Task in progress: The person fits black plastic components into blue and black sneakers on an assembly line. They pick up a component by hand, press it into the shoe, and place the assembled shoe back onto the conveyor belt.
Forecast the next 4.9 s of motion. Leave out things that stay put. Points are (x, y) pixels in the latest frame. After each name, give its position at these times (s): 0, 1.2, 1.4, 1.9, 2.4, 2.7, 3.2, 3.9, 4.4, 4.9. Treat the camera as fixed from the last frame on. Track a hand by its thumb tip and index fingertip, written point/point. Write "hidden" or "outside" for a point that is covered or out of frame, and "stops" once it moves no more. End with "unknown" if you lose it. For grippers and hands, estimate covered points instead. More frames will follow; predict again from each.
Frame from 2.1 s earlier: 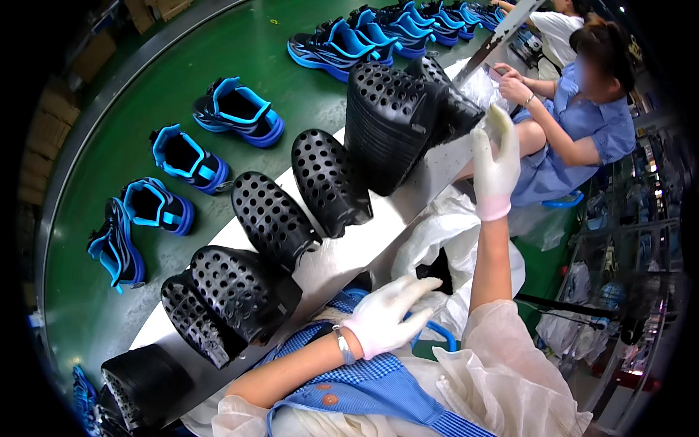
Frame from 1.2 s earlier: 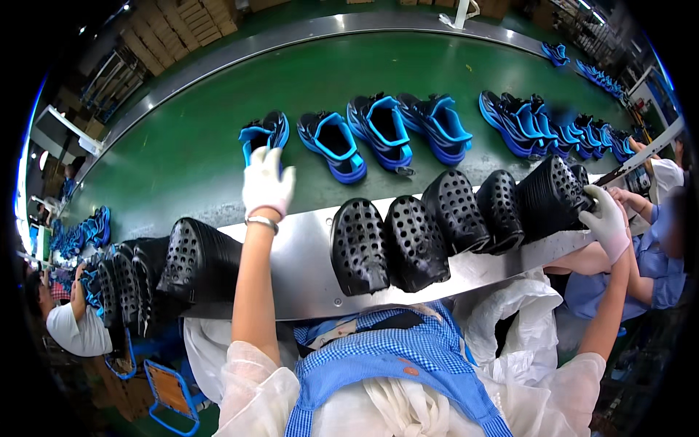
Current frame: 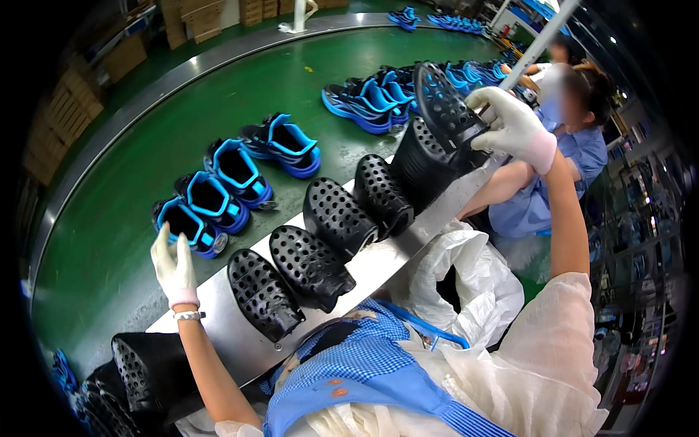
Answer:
blue and black sneaker: (188, 227) (188, 227) (191, 227) (187, 228) (180, 229) (159, 233) (158, 241) (140, 257) stops
blue and black sneaker: (212, 201) (212, 201) (212, 201) (212, 201) (212, 201) (212, 201) (212, 201) (201, 222) (200, 223) (196, 223)
black perforated plastic insert: (446, 104) (180, 232) (183, 227) hidden hidden hidden hidden hidden hidden hidden
black perforated plastic insert: hidden hidden hidden hidden hidden hidden hidden (483, 134) (485, 137) (435, 91)
left hand: (181, 237)/(166, 222) (184, 252)/(185, 247) (217, 247)/(204, 241) (220, 238)/(217, 244) (219, 236)/(215, 242) (185, 234)/(191, 244) (187, 253)/(180, 253) (219, 239)/(206, 231) (219, 241)/(205, 234) (203, 230)/(184, 216)
right hand: (478, 143)/(473, 107) (193, 224)/(205, 208) (192, 216)/(204, 201) (176, 228)/(184, 223) (169, 233)/(178, 226) (219, 229)/(216, 210) (471, 143)/(466, 125) (498, 163)/(506, 143) (504, 168)/(505, 147) (463, 140)/(465, 107)

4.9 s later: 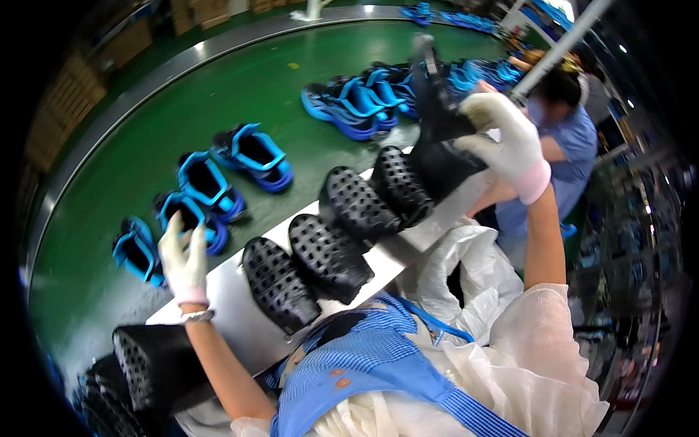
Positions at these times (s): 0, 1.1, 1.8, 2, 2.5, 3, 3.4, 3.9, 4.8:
blue and black sneaker: (192, 222) (166, 220) (176, 218) (176, 219) (182, 222) (161, 227) (152, 238) stops
black perforated plastic insert: (437, 93) (190, 223) hidden hidden hidden hidden hidden hidden hidden
black perforated plastic insert: hidden hidden hidden hidden hidden (481, 135) (478, 134) (490, 118) (201, 237)
left hand: (200, 229)/(180, 214) (217, 236)/(206, 229) (226, 228)/(223, 234) (224, 229)/(220, 236) (213, 232)/(209, 247) (175, 234)/(159, 223) (209, 231)/(199, 221) (216, 232)/(205, 221) (167, 234)/(179, 219)
right hand: (463, 143)/(467, 110) (197, 216)/(224, 198) (186, 216)/(187, 215) (185, 218)/(186, 216) (278, 178)/(274, 161) (503, 151)/(504, 135) (501, 153)/(500, 131) (515, 143)/(516, 120) (228, 244)/(245, 221)

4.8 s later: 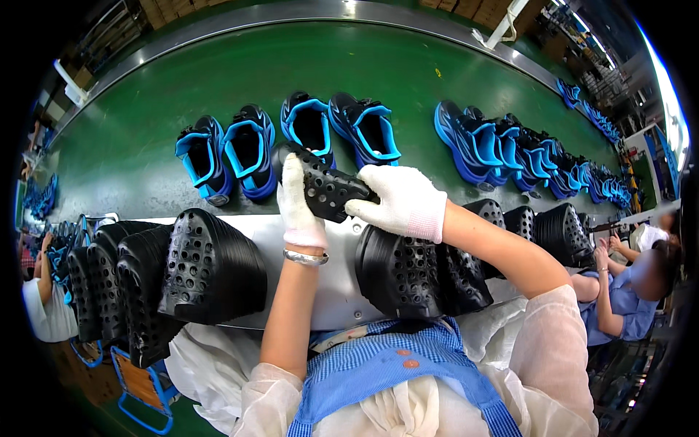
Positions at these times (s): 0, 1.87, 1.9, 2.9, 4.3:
blue and black sneaker: (308, 128) (320, 139) (320, 136) (289, 136) (272, 142)
blue and black sneaker: (365, 129) (365, 129) (365, 129) (365, 129) (363, 146)
black perforated plastic insert: hidden hidden hidden (597, 229) (619, 215)
left hand: (287, 161)/(302, 152) (360, 164)/(344, 177) (360, 159)/(343, 174) (359, 153)/(345, 135) (373, 162)/(357, 140)
right hand: (351, 207)/(373, 195) (367, 138)/(373, 137) (382, 138)/(386, 136) (607, 200)/(606, 195) (618, 247)/(630, 236)

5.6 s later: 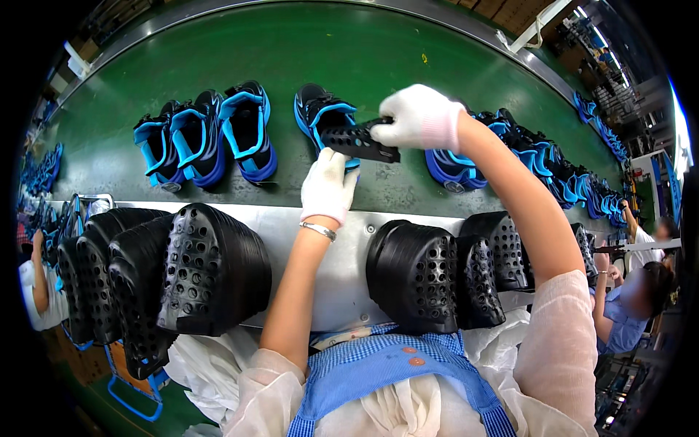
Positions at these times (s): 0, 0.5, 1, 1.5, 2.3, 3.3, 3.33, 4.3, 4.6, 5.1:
blue and black sneaker: (325, 120) (318, 121) (321, 125) (308, 119) (277, 128) stops
blue and black sneaker: (453, 162) (453, 162) (453, 162) (453, 162) (421, 148) (423, 132) (423, 132) (397, 133) (392, 136) (388, 134)
black perforated plastic insert: hidden hidden hidden (597, 254) (582, 254) (551, 213) (540, 213) (445, 169) (438, 165) hidden
left hand: (356, 171)/(348, 161) (353, 170)/(345, 173) (350, 168)/(337, 175) (379, 143)/(374, 125) (432, 190)/(417, 182) (451, 188)/(453, 157) (453, 195)/(461, 166) (412, 184)/(400, 156) (413, 188)/(407, 183) (415, 193)/(410, 182)
right hand: (380, 132)/(398, 129) (319, 120)/(320, 121) (331, 147)/(342, 142) (616, 248)/(618, 240) (591, 275)/(595, 258) (562, 264)/(578, 239) (552, 264)/(569, 237) (471, 183)/(480, 175) (453, 157)/(471, 155) (413, 153)/(425, 146)

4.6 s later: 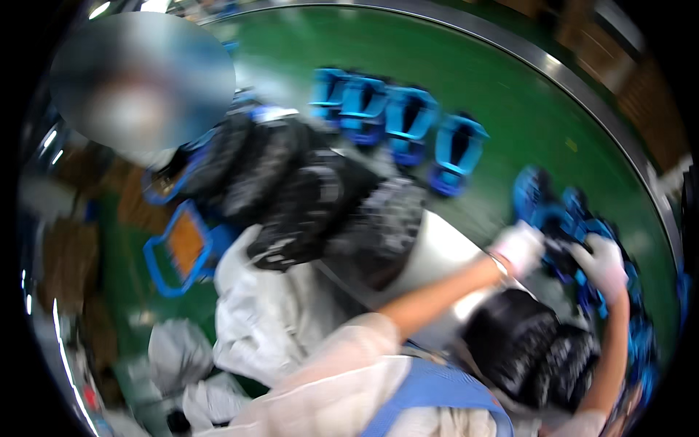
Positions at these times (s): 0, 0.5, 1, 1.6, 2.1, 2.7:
blue and black sneaker: (537, 208) (534, 206) (530, 204) (523, 197) (524, 209) (522, 170)
left hand: (533, 260)/(531, 253) (531, 268)/(531, 257) (527, 266)/(527, 257) (529, 255)/(517, 249) (526, 256)/(517, 243) (530, 213)/(549, 202)
right hand: (576, 247)/(589, 254) (547, 232)/(558, 230) (542, 216)/(547, 222) (527, 215)/(533, 217) (603, 389)/(605, 383) unknown

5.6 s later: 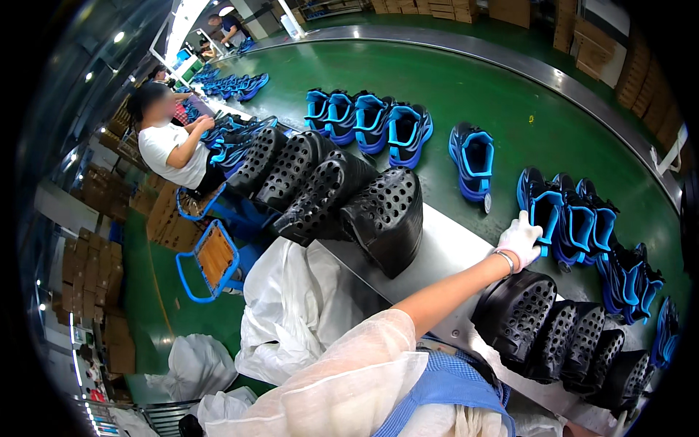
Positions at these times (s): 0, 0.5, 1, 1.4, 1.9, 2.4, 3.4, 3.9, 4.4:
blue and black sneaker: (541, 208) (538, 204) (527, 193) (527, 193) (520, 197) (519, 194) (510, 175) (513, 181) (513, 181)
black perforated plastic insert: hidden hidden (632, 255) (515, 205) (541, 229) hidden hidden hidden hidden
left hand: (537, 250)/(537, 239) (534, 246)/(533, 236) (577, 257)/(569, 215) (523, 212)/(530, 217) (524, 253)/(523, 236) (523, 248)/(516, 244) (507, 198)/(508, 174) (550, 243)/(554, 227) (540, 246)/(533, 238)

